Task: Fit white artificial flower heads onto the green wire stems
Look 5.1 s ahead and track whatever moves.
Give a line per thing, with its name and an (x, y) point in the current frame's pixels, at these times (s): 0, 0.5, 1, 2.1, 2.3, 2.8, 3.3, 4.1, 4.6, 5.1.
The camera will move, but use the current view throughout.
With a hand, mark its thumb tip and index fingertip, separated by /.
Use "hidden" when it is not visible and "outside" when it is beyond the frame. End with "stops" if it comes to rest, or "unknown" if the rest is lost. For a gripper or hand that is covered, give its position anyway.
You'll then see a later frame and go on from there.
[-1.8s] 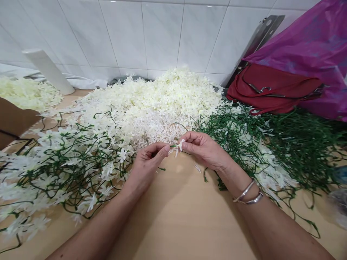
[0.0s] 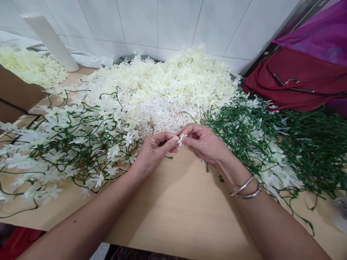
green wire stem: (172, 148) (176, 146) (175, 145) (173, 162) stops
green wire stem: hidden hidden hidden hidden (188, 127) (177, 135) (176, 136) (169, 136) (170, 141) (166, 142)
white artificial flower head: (181, 139) (185, 140) (182, 139) (195, 172) stops
left hand: (183, 139)/(179, 146) (182, 137)/(179, 146) (180, 138)/(178, 145) (188, 157)/(191, 155) (172, 140)/(176, 136) (177, 137)/(177, 134) (178, 135)/(173, 137) (172, 131)/(170, 126) (176, 137)/(179, 134) (179, 136)/(176, 138)
right hand: (180, 141)/(183, 139) (184, 139)/(184, 137) (181, 139)/(184, 139) (190, 134)/(189, 134) (197, 127)/(195, 128) (186, 132)/(187, 133) (188, 133)/(193, 134) (203, 136)/(197, 134) (200, 130)/(197, 133) (180, 137)/(185, 139)

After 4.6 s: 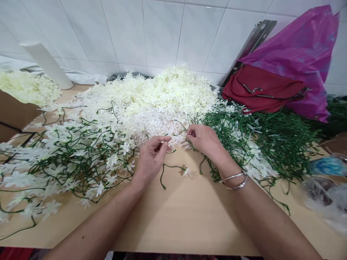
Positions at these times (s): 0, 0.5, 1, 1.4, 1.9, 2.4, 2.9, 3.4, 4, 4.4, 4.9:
green wire stem: (164, 146) (160, 147) (156, 146) (157, 147) (159, 152) (161, 148) (160, 147) (161, 143) (165, 144) (165, 147) (164, 150)
left hand: (168, 142)/(171, 139) (171, 140)/(169, 143) (170, 139)/(164, 136) (169, 138)/(166, 139) (169, 139)/(163, 138) (172, 138)/(166, 137) (171, 139)/(167, 137) (168, 137)/(166, 134) (168, 135)/(167, 137) (172, 138)/(169, 140) (171, 140)/(168, 145)
right hand: (190, 135)/(187, 137) (171, 141)/(176, 143) (172, 136)/(176, 133) (169, 137)/(173, 140) (168, 138)/(172, 140) (170, 137)/(179, 140) (168, 137)/(178, 138) (172, 136)/(176, 136) (177, 135)/(177, 136) (173, 138)/(174, 139) (170, 142)/(172, 143)

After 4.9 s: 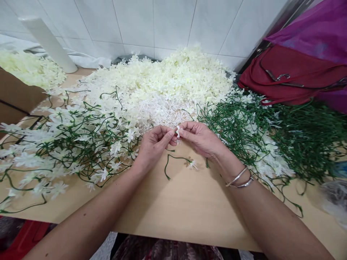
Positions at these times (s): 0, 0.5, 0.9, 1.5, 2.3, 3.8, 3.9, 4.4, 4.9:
green wire stem: (170, 141) (171, 142) (170, 142) (172, 141) (167, 143) (171, 177) stops
white artificial flower head: (178, 131) (177, 132) (176, 130) (179, 131) (176, 132) (196, 168) stops
left hand: (178, 130)/(175, 136) (179, 130)/(175, 135) (179, 130)/(174, 134) (179, 130)/(175, 135) (172, 128)/(170, 133) (158, 112)/(163, 113) (159, 110)/(163, 112) (178, 120)/(175, 121) (176, 119)/(171, 119)
right hand: (177, 132)/(178, 133) (176, 131)/(178, 133) (175, 131)/(178, 132) (178, 131)/(180, 131) (184, 131)/(186, 132) (195, 121)/(190, 121) (194, 120)/(189, 121) (189, 119)/(188, 119) (181, 124)/(180, 123)

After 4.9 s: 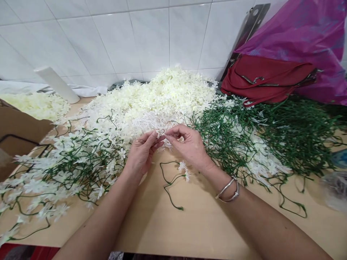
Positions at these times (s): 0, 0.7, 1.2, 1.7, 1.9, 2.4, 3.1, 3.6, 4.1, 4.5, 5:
green wire stem: (163, 164) (163, 164) (163, 164) (163, 164) (163, 164) (163, 164) (163, 164) (165, 166) (166, 155) (157, 151) (158, 151)
white artificial flower head: (182, 166) (182, 166) (182, 166) (182, 166) (182, 166) (182, 166) (182, 166) (182, 166) (183, 158) hidden hidden
white artificial flower head: (159, 136) (166, 135) (165, 133) (167, 134) (168, 134) (169, 134) (176, 130) (176, 132) (177, 132) (171, 136) (165, 144)
left hand: (160, 132)/(158, 133) (167, 136)/(167, 132) (167, 136)/(166, 130) (164, 139)/(164, 136) (168, 140)/(166, 137) (165, 138)/(166, 134) (163, 135)/(163, 131) (163, 174)/(170, 174) (165, 160)/(165, 163) (160, 143)/(161, 141) (162, 146)/(162, 147)
right hand: (167, 136)/(165, 136) (167, 137)/(167, 137) (167, 136)/(168, 137) (164, 136)/(167, 133) (168, 135)/(171, 136) (167, 135)/(175, 136) (173, 131)/(177, 128) (174, 132)/(180, 130) (173, 131)/(179, 131) (172, 136)/(175, 133) (165, 145)/(168, 141)

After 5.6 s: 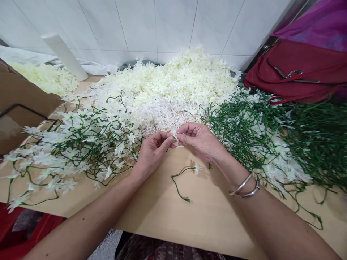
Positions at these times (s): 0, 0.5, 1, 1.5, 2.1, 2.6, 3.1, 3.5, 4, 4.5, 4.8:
green wire stem: (170, 142) (172, 139) (171, 145) (172, 146) (172, 146) (172, 148) (159, 132) (144, 113) stops
left hand: (176, 137)/(173, 141) (177, 137)/(175, 136) (176, 137)/(175, 141) (175, 138)/(175, 141) (175, 139)/(174, 142) (175, 139)/(173, 144) (130, 114)/(73, 84) (173, 146)/(184, 140) (200, 184)/(198, 173) (184, 150)/(187, 150) (183, 132)/(183, 122)
right hand: (173, 136)/(179, 135) (178, 133)/(182, 130) (175, 136)/(179, 135) (175, 137)/(178, 136) (177, 138)/(180, 137) (173, 139)/(178, 139) (192, 120)/(189, 121) (181, 148)/(184, 148) (196, 118)/(195, 116) (207, 112)/(209, 110) (200, 115)/(201, 114)

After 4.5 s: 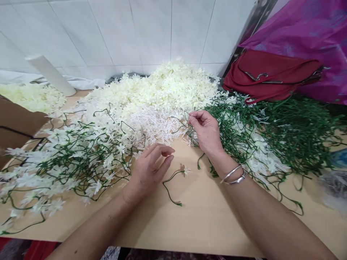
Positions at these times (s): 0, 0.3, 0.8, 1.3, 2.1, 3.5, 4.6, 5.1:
green wire stem: (165, 183) (165, 183) (165, 183) (165, 183) (165, 183) (158, 166) (162, 172) (162, 169)
white artificial flower head: (186, 171) (186, 171) (186, 171) (186, 171) (186, 171) (176, 181) (184, 173) (185, 173)
white artificial flower head: hidden hidden hidden (165, 131) (166, 131) (170, 140) (163, 151) (164, 149)
left hand: (170, 156)/(173, 155) (169, 138)/(169, 129) (156, 105)/(159, 107) (165, 131)/(161, 132) (165, 135)/(166, 133) (163, 151)/(163, 150) (162, 154)/(163, 160) (164, 153)/(164, 154)
right hand: (189, 117)/(191, 116) (184, 121)/(185, 120) (184, 122)/(184, 122) (170, 128)/(170, 127) (164, 133)/(168, 126) (169, 142)/(171, 141) (163, 154)/(165, 153) (164, 152)/(164, 147)

